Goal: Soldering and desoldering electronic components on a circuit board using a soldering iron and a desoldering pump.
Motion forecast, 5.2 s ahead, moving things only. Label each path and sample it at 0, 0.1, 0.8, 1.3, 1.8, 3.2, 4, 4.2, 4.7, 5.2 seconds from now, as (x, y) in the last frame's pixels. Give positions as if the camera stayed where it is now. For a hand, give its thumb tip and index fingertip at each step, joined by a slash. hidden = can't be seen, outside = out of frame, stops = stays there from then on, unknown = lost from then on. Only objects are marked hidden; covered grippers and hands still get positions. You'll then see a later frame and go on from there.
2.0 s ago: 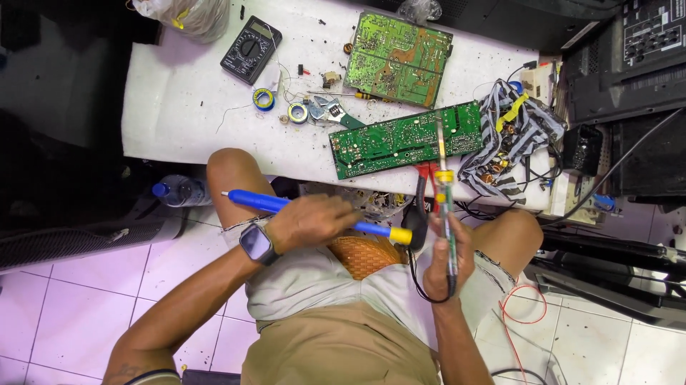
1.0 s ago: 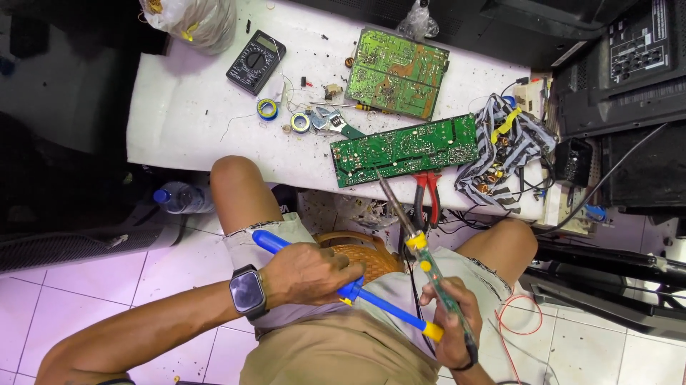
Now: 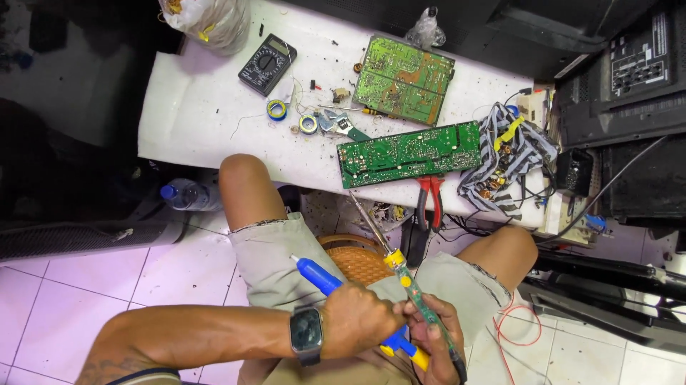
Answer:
blue and yellow desoldering pump: (362, 311) (366, 311) (372, 246) (305, 169) (309, 172) (316, 178) stops
soldering iron with green handle and yellow collar: (403, 276) (405, 273) (477, 221) (389, 223) (386, 220) (391, 219) (389, 218) stops
left hand: (392, 322)/(381, 321) (405, 317)/(399, 319) (386, 245)/(389, 232) (321, 187)/(312, 150) (326, 189)/(315, 155) (335, 197)/(323, 157) stops
right hand: (432, 331)/(424, 301) (431, 324)/(424, 297) (480, 269)/(469, 246) (394, 250)/(398, 228) (392, 249)/(394, 227) (398, 244)/(397, 229) (395, 245)/(396, 228) (395, 245)/(396, 228) (394, 245)/(395, 228) (388, 248)/(388, 232)

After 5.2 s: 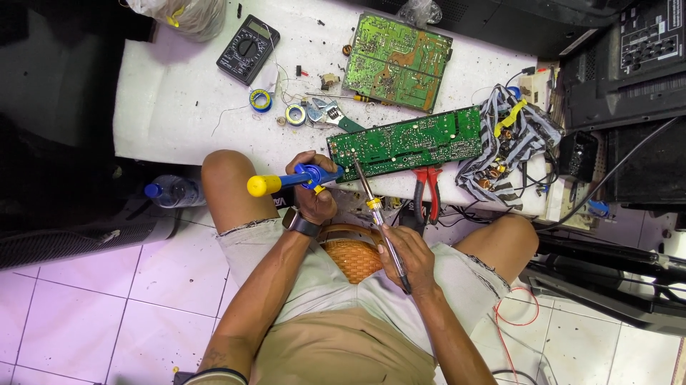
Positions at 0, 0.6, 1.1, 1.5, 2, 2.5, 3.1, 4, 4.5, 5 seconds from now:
blue and yellow desoldering pump: (303, 178) (302, 178) (303, 177) (303, 178) (303, 178) (295, 165) (301, 149) (322, 174) (339, 247) (345, 300)
soldering iron with green handle and yellow collar: (378, 217) (380, 216) (379, 216) (381, 216) (380, 215) (380, 216) (382, 214) (412, 234) (439, 237) (428, 260)
left hand: (325, 197)/(312, 154) (324, 198)/(311, 154) (325, 198)/(312, 154) (324, 199)/(311, 155) (324, 200)/(310, 155) (313, 183)/(301, 141) (320, 170)/(310, 128) (345, 190)/(335, 152) (351, 268)/(348, 221) (357, 316)/(346, 283)
right hand: (382, 246)/(382, 230) (385, 245)/(385, 228) (385, 245)/(385, 228) (387, 244)/(388, 227) (388, 244)/(389, 227) (386, 245)/(386, 227) (389, 244)/(388, 226) (415, 264)/(420, 245) (440, 279)/(455, 253) (454, 302)/(447, 268)

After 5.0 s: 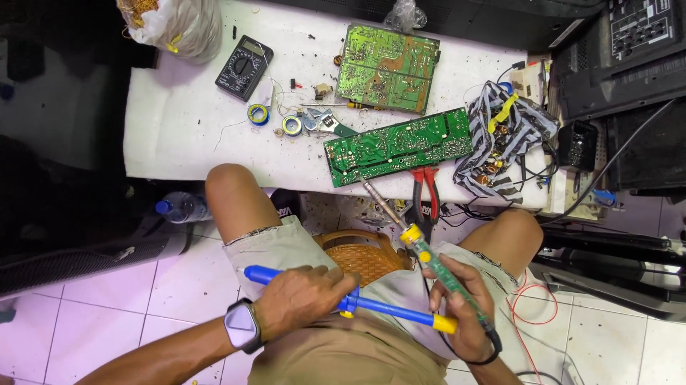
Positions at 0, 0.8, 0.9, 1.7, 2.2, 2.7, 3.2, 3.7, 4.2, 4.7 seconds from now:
blue and yellow desoldering pump: (345, 299) (358, 318) (361, 316) (325, 242) (219, 125) (225, 107) (319, 137) (329, 158) stops
soldering iron with green handle and yellow collar: (424, 256) (401, 270) (402, 267) (457, 229) (396, 233) (381, 222) stops
left hand: (358, 315)/(346, 283) (392, 353)/(378, 310) (383, 313)/(382, 310) (325, 237)/(329, 233) (229, 136)/(215, 137) (244, 115)/(237, 102) (328, 155)/(333, 131) (330, 173)/(328, 166) stops
right hand: (451, 296)/(444, 263) (432, 324)/(417, 294) (430, 323)/(418, 291) (472, 279)/(467, 256) (408, 264)/(410, 240) (389, 250)/(389, 228) stops

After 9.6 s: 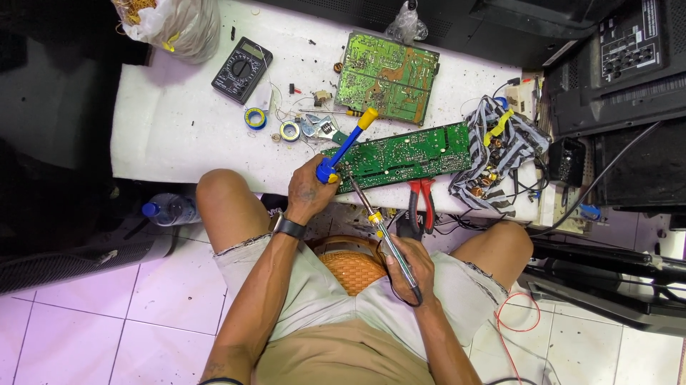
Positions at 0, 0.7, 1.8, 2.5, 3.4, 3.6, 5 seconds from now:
blue and yellow desoldering pump: (331, 164) (331, 166) (321, 238) (348, 299) (302, 187) (302, 189) (304, 196)
soldering iron with green handle and yellow collar: (381, 230) (380, 231) (425, 229) (426, 251) (390, 236) (382, 234) (376, 234)
left hand: (336, 178)/(331, 170) (335, 178)/(331, 171) (315, 260)/(318, 224) (351, 288)/(356, 287) (334, 193)/(313, 169) (328, 196)/(312, 173) (332, 206)/(315, 182)
right hand: (390, 256)/(391, 239) (390, 256)/(390, 238) (431, 262)/(434, 237) (456, 287)/(442, 259) (401, 261)/(403, 241) (390, 261)/(390, 242) (384, 261)/(384, 244)

